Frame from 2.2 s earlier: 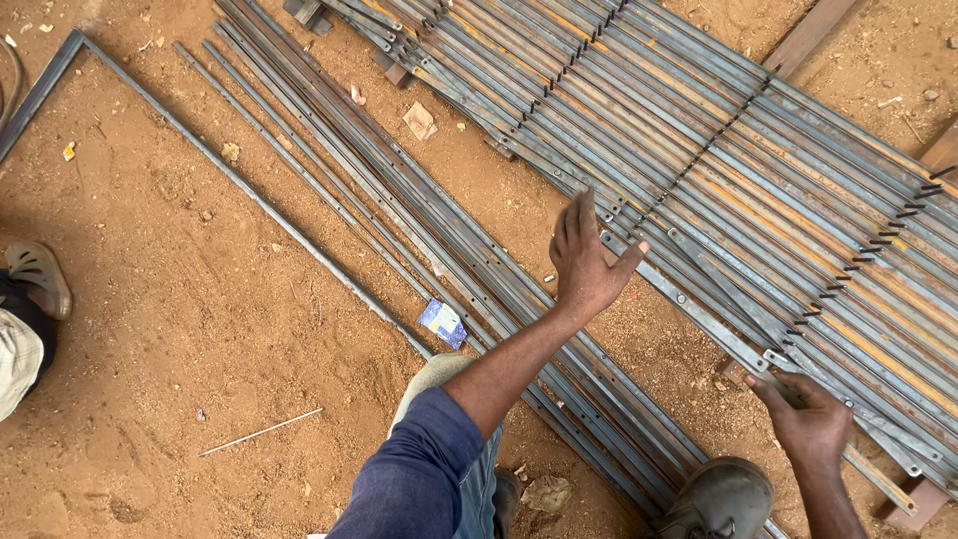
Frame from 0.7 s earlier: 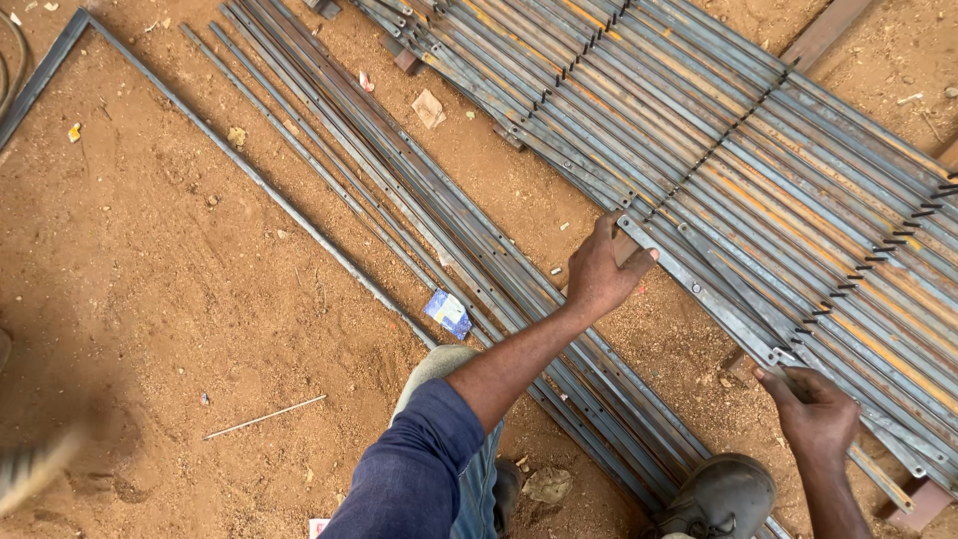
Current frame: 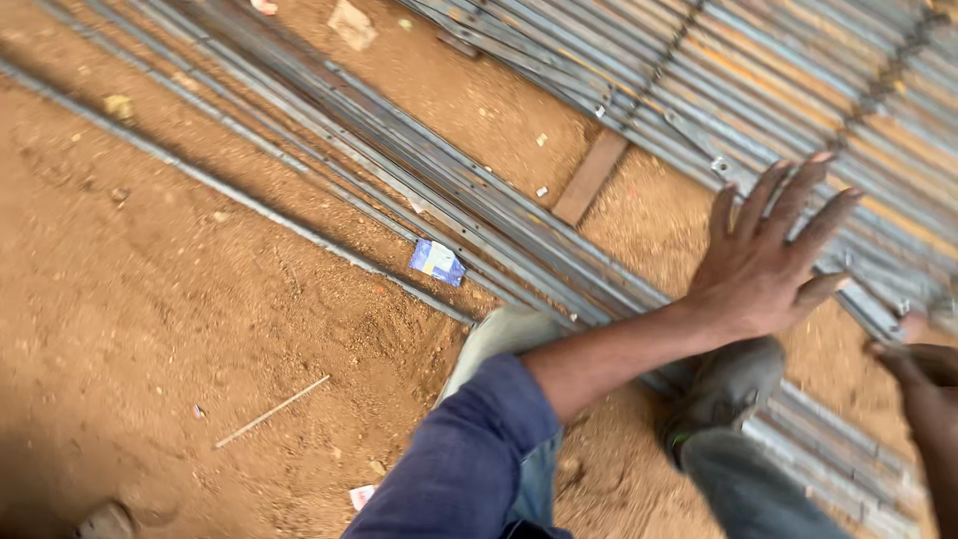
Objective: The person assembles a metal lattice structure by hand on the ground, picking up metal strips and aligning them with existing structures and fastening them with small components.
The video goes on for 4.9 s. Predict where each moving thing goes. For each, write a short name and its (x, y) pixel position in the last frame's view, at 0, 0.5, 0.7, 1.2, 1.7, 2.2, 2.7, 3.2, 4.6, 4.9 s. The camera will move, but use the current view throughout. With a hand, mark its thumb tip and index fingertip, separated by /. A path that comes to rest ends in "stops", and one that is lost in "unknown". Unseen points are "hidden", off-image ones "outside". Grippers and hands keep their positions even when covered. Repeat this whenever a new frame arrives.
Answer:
long flat metal strip with holes: (892, 329) (907, 314) (836, 233) (675, 231) (696, 225) (758, 231) (779, 252) (780, 257) (782, 233) (782, 227)
left hand: (855, 283)/(861, 188) (768, 303)/(788, 246) (760, 361)/(788, 299) (617, 401)/(595, 346) (651, 346)/(646, 308) (816, 397)/(805, 351) outside outside (715, 231)/(756, 190) (746, 211)/(768, 204)
right hand: (874, 352)/(885, 366) (893, 368)/(914, 388) (821, 243)/(847, 236) (686, 242)/(694, 221) (695, 240)/(710, 228) (744, 243)/(766, 246) (780, 266)/(792, 266) (773, 269)/(786, 272) (771, 241)/(786, 245) (779, 235)/(795, 241)

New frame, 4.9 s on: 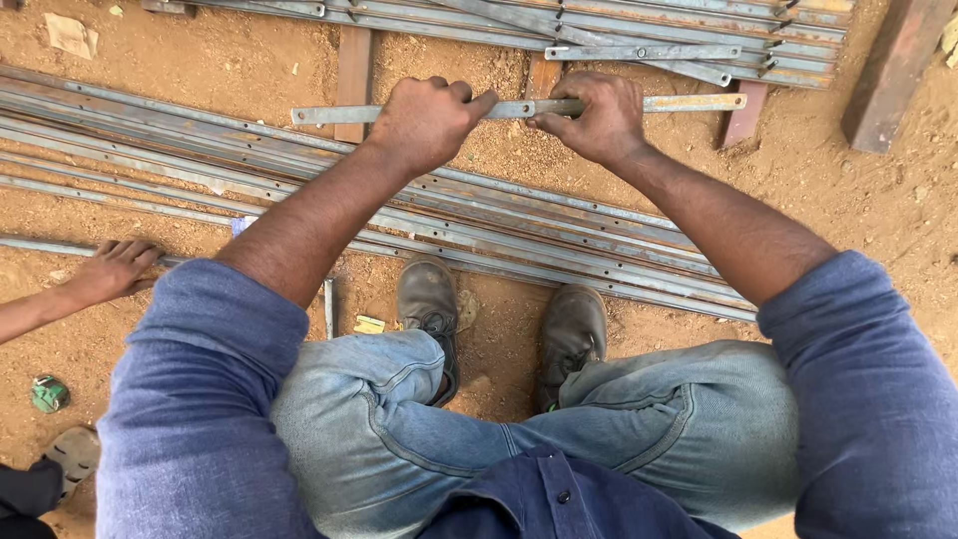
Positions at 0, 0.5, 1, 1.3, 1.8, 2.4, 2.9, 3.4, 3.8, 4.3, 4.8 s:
long flat metal strip with holes: (524, 108) (518, 93) (558, 73) (576, 62) (572, 69) (559, 70) (540, 105) (525, 101) (529, 107) stops
left hand: (468, 114)/(489, 94) (464, 99)/(485, 74) (353, 54)/(351, 35) (359, 38)/(343, 18) (362, 48)/(350, 20) (363, 66)/(357, 32) (489, 102)/(501, 80) (493, 99)/(506, 86) (486, 102)/(504, 92) (486, 110)/(502, 93) (491, 123)/(502, 98)
right hand: (534, 114)/(554, 112) (530, 101)/(551, 97) (572, 88)/(590, 86) (590, 86)/(614, 79) (588, 87)/(610, 82) (577, 88)/(596, 78) (555, 112)/(570, 111) (554, 115)/(566, 110) (555, 121)/(568, 118) stops

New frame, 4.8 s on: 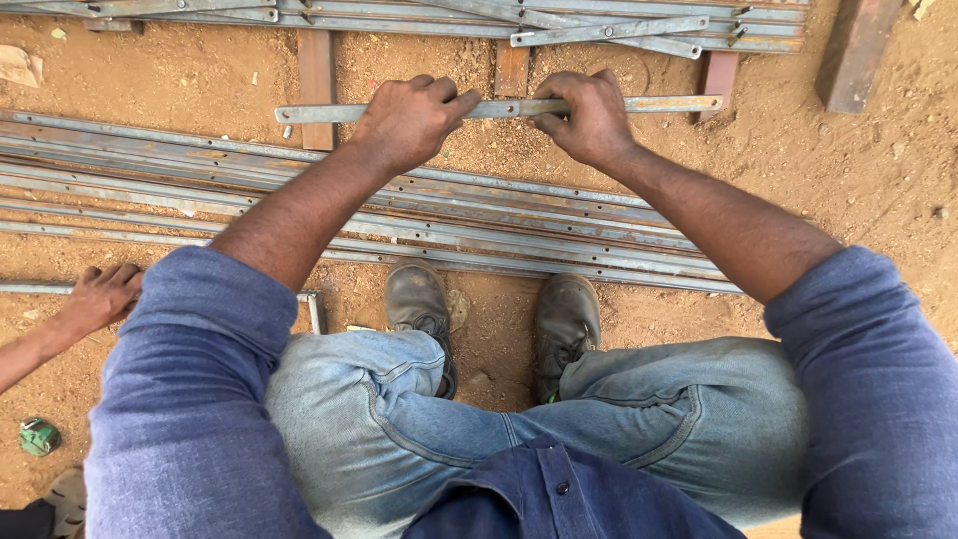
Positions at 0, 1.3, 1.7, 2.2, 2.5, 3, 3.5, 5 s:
long flat metal strip with holes: (504, 108) (522, 95) (548, 102) (529, 87) (545, 81) (507, 69) (506, 63) (506, 78)
left hand: (462, 123)/(473, 96) (470, 95)/(486, 66) (433, 79)/(462, 56) (411, 75)/(448, 43) (401, 88)/(432, 47) (464, 75)/(465, 53) (460, 73)/(457, 50) (473, 81)/(481, 50)
right hand: (532, 120)/(541, 117) (577, 124)/(585, 107) (602, 125)/(607, 110) (598, 110)/(603, 104) (583, 86)/(588, 84) (556, 86)/(563, 78) (554, 86)/(561, 80) (553, 97)/(561, 92)

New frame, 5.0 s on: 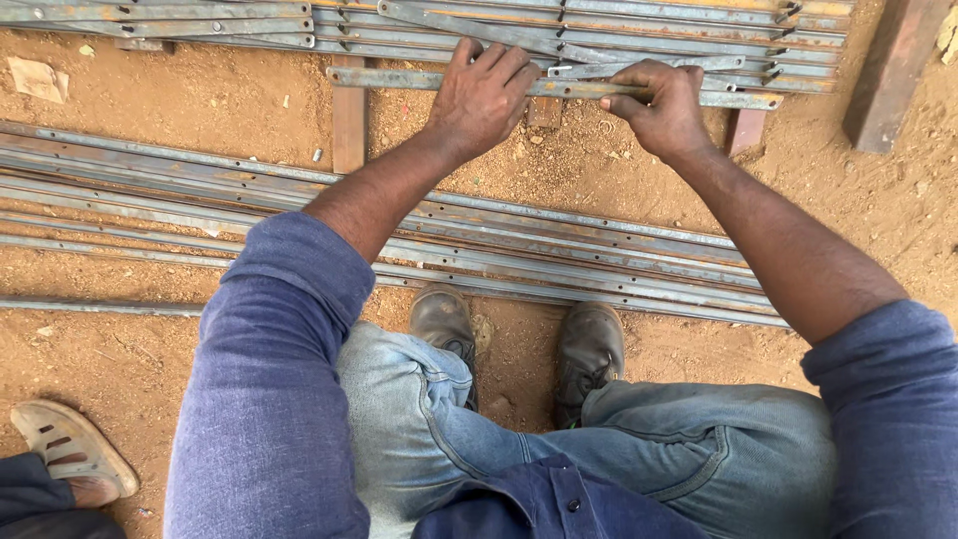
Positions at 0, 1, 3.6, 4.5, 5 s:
long flat metal strip with holes: (557, 88) (587, 44) (538, 276) stops
left hand: (523, 94)/(531, 64) (461, 33)/(469, 8) outside outside outside
right hand: (602, 104)/(609, 99) (667, 63)/(677, 46) (930, 161)/outside (924, 143)/(956, 133) (914, 150)/outside

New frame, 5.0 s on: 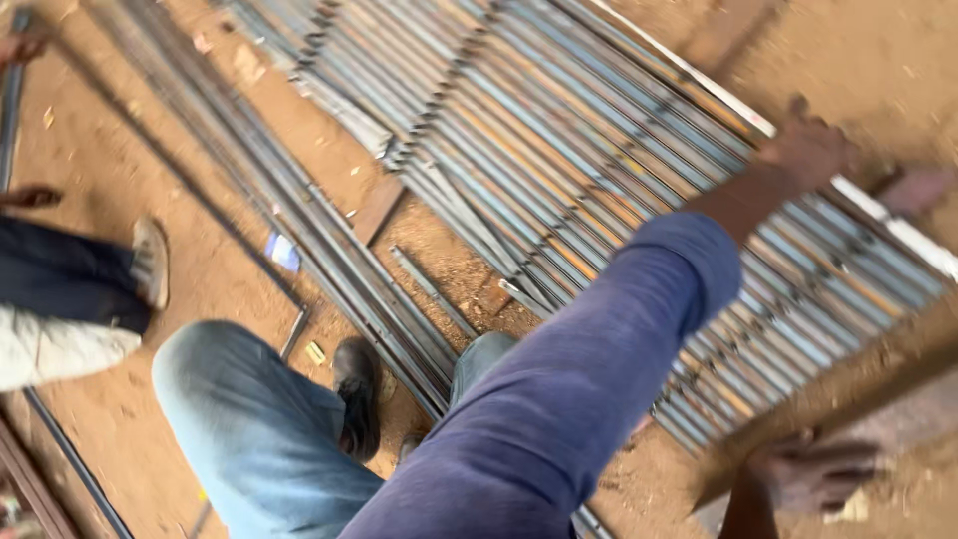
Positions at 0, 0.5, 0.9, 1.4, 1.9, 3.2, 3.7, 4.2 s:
long white metal bar: (718, 93) (665, 84) (650, 77) (627, 69) (631, 61) (547, 119) hidden hidden
left hand: (832, 167)/(848, 160) (796, 170)/(808, 165) (795, 175)/(815, 165) (782, 168)/(804, 155) (793, 150)/(816, 137) (642, 149)/(639, 124) (371, 179)/(371, 167) (300, 216)/(319, 203)
right hand: (811, 436)/(881, 461) (800, 430)/(867, 460) (802, 435)/(870, 458) (805, 422)/(875, 441) (815, 422)/(886, 441) (800, 407)/(881, 421) (776, 415)/(827, 433) (763, 372)/(790, 372)

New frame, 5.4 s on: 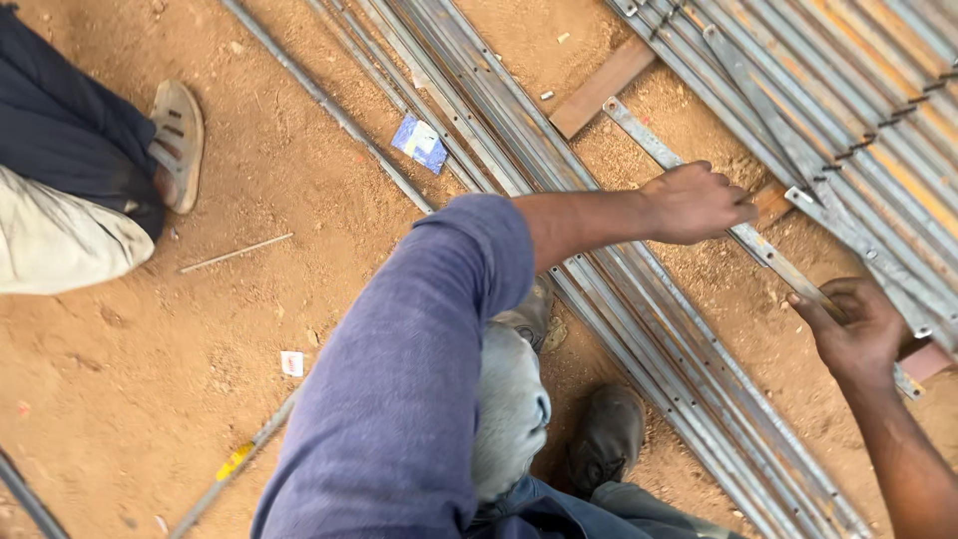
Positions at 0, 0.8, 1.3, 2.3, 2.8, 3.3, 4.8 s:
long flat metal strip with holes: (763, 250) (856, 224) (793, 194) (769, 193) (762, 190) (752, 190) (750, 202)
left hand: (712, 224)/(734, 208) (778, 209)/(788, 173) (770, 194)/(770, 178) (756, 200)/(759, 181) (753, 196)/(755, 181) (750, 191)/(760, 177) (733, 206)/(748, 212)
right hand: (795, 299)/(819, 298) (869, 260)/(899, 255) (845, 229)/(867, 224) (825, 239)/(843, 232) (795, 250)/(789, 248) (786, 230)/(773, 227) (783, 230)/(779, 227)

